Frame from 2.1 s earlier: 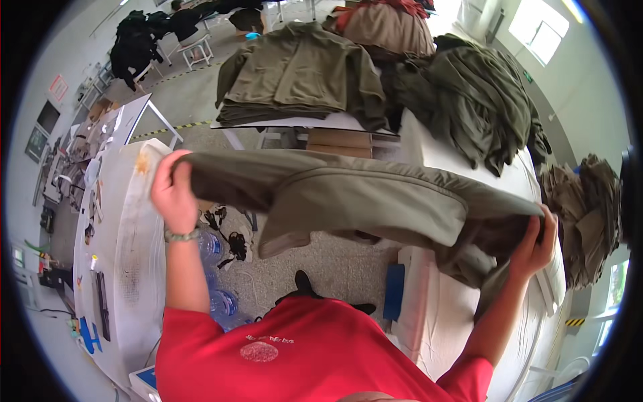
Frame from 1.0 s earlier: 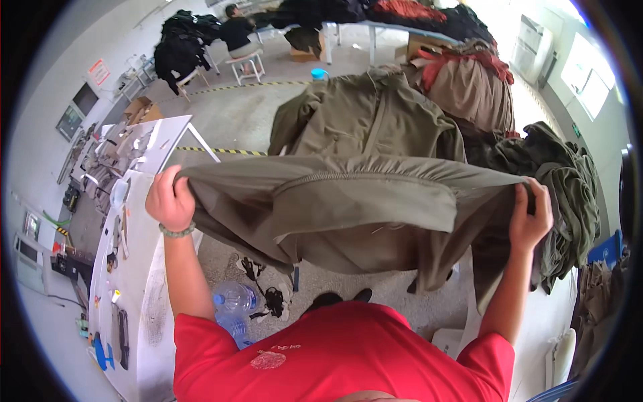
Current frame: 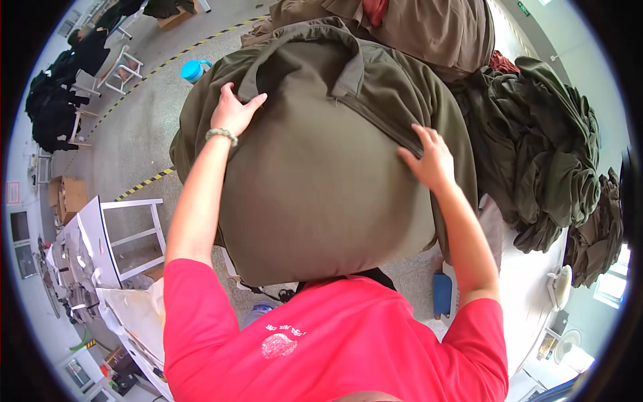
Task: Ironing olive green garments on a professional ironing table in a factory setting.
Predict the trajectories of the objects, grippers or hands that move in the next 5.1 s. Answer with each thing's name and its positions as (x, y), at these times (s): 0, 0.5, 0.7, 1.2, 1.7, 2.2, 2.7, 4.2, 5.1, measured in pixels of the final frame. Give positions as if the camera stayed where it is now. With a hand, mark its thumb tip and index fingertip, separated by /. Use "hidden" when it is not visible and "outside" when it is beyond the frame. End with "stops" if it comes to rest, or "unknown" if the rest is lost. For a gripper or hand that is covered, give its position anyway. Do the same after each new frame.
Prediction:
olive green fleece jacket: (321, 156) (335, 160) (343, 160) (376, 169) (365, 160) (329, 166) (304, 166) (333, 157) (371, 142)
left hand: (256, 90)/(236, 88) (297, 29)/(301, 42) (350, 86)/(337, 77) outside (335, 161)/(325, 141) (255, 250)/(238, 238) (199, 252)/(191, 249) (289, 212)/(294, 190) (320, 60)/(318, 32)
right hand: (407, 145)/(415, 126) (449, 141)/(449, 133) (449, 204)/(454, 197) (473, 268)/(479, 264) (420, 259)/(437, 236) (412, 224)/(412, 202) (278, 54)/(293, 38) (333, 257)/(323, 233) (445, 203)/(461, 188)

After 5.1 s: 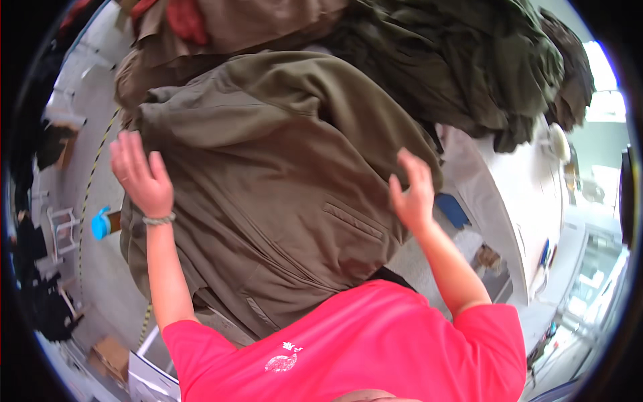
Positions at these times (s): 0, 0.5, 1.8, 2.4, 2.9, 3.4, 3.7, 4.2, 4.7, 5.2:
olive green fleece jacket: (276, 181) (307, 184) (304, 190) stops
olive green fleece jacket: hidden hidden hidden (449, 44) (451, 28) (532, 118) (500, 184) (509, 187) (484, 168) (496, 177)
left hand: (165, 148)/(137, 129) (262, 100)/(254, 88) (516, 191)/(520, 186) (408, 128)/(389, 118) (414, 126)/(392, 117) (418, 147)/(408, 137) (504, 187)/(497, 170) (536, 197)/(538, 192) (505, 172)/(510, 154) (507, 173)/(507, 160)
right hand: (395, 177)/(404, 154) (395, 189)/(412, 164) (427, 284)/(424, 283) (508, 202)/(506, 194) (536, 90)/(541, 78) (594, 189)/(595, 184) (552, 226)/(546, 224) (556, 223)/(551, 220) (555, 151)/(558, 141) (543, 125)/(546, 116)

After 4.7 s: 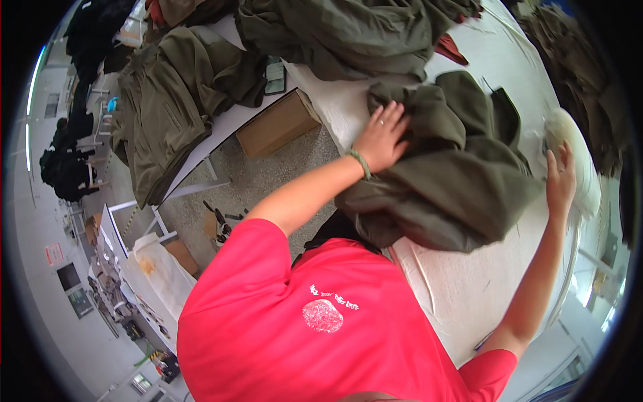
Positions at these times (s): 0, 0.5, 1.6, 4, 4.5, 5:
olive green fleece jacket: (452, 171) (457, 180) (465, 114) (535, 283) (490, 240) (492, 248)
white padded pressing form: (573, 161) (571, 159) (584, 232) stops
left hand: (404, 141)/(406, 107) (406, 141)/(408, 119) (436, 48)/(437, 21) unknown
right hand: (553, 153)/(565, 139) (554, 123)/(565, 114) (538, 267)/(549, 255) (525, 396)/(528, 385) (537, 298)/(534, 293) (527, 314)/(533, 312)

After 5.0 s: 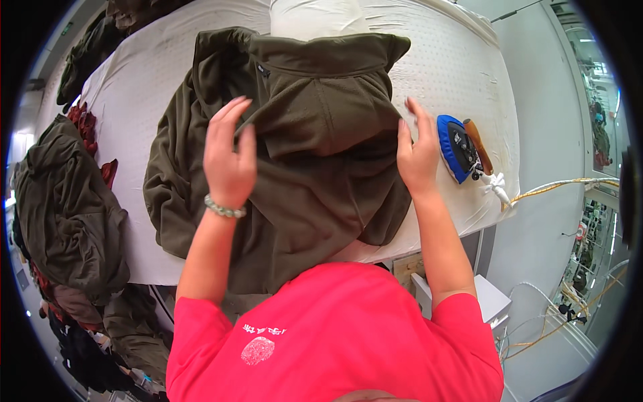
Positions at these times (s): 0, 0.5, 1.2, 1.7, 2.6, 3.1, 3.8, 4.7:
olive green fleece jacket: (286, 156) (300, 148) (293, 151) (286, 141) (289, 144) (289, 144) (272, 124) (293, 193)
blue steam iron with wooden handle: (462, 149) (462, 149) (455, 145) (444, 165) (405, 97) (444, 142) (457, 149) (457, 149)
left hand: (255, 125)/(246, 101) (335, 14)/outside (317, 111)/(298, 79) (382, 114)/(381, 86) (218, 183)/(207, 162) (278, 46)/(248, 29) (290, 63)/(259, 42) (74, 280)/(61, 243)
right hand: (402, 118)/(409, 100) (350, 22)/(364, 7) (464, 131)/(480, 114) (453, 162)/(461, 149) (414, 87)/(424, 84) (443, 123)/(458, 106) (378, 58)/(381, 46) (464, 111)/(467, 97)

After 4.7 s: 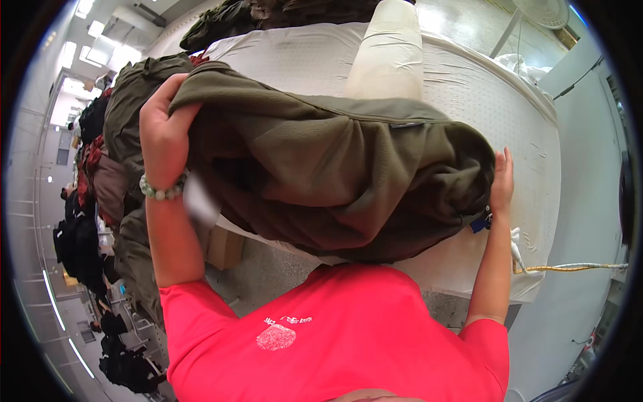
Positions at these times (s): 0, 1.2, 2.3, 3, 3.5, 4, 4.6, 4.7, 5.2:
olive green fleece jacket: (332, 171) (381, 160) (383, 158) (387, 150) (390, 146) (388, 147) (394, 150) (398, 150) (392, 146)
blue steam iron with wooden handle: (481, 221) (481, 221) (481, 221) (481, 221) (481, 221) (481, 221) (481, 221) (487, 196) (482, 253)
left hand: (197, 93)/(203, 79) (346, 120)/(326, 96) (369, 58)/(361, 49) (364, 141)/(366, 115) (373, 136)/(374, 111) (369, 129)/(358, 100) (372, 114)/(367, 89) (397, 123)/(398, 94) (395, 116)/(389, 88)
right hand: (494, 162)/(504, 154) (424, 110)/(450, 93) (383, 62)/(411, 48) (420, 148)/(425, 126) (380, 136)/(400, 110) (393, 115)/(412, 94) (463, 142)/(479, 127) (496, 163)/(511, 157) (489, 244)/(497, 247)

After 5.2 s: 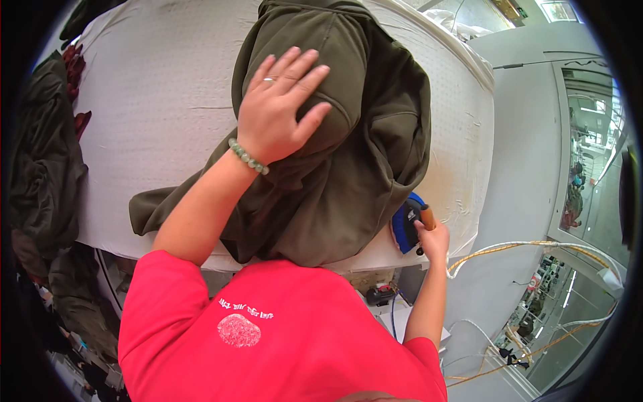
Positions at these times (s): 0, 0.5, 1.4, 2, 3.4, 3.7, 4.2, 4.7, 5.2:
olive green fleece jacket: (321, 151) (282, 160) (282, 160) (317, 118) (221, 271) (220, 234) (236, 230) (220, 194) (154, 175)
blue steam iron with wooden handle: (412, 221) (329, 109) (438, 198) stops
white padded pressing form: outside outside outside outside (308, 50) (203, 41) (154, 42) stops
left hand: (325, 108)/(318, 68) (193, 129)/(196, 113) (245, 54)/(215, 35) (285, 40)/(249, 21) (205, 278)/(183, 245) (190, 251)/(184, 222) (189, 255)/(197, 238) (61, 160)/(81, 126) (66, 222)/(76, 198)
right hand: (421, 219)/(430, 221) (356, 100)/(373, 86) (444, 189)/(448, 196) (346, 73)/(373, 54) (336, 76)/(357, 64) (201, 100)/(231, 70) (335, 251)/(348, 239) (381, 142)/(377, 148) (497, 263)/(502, 244)

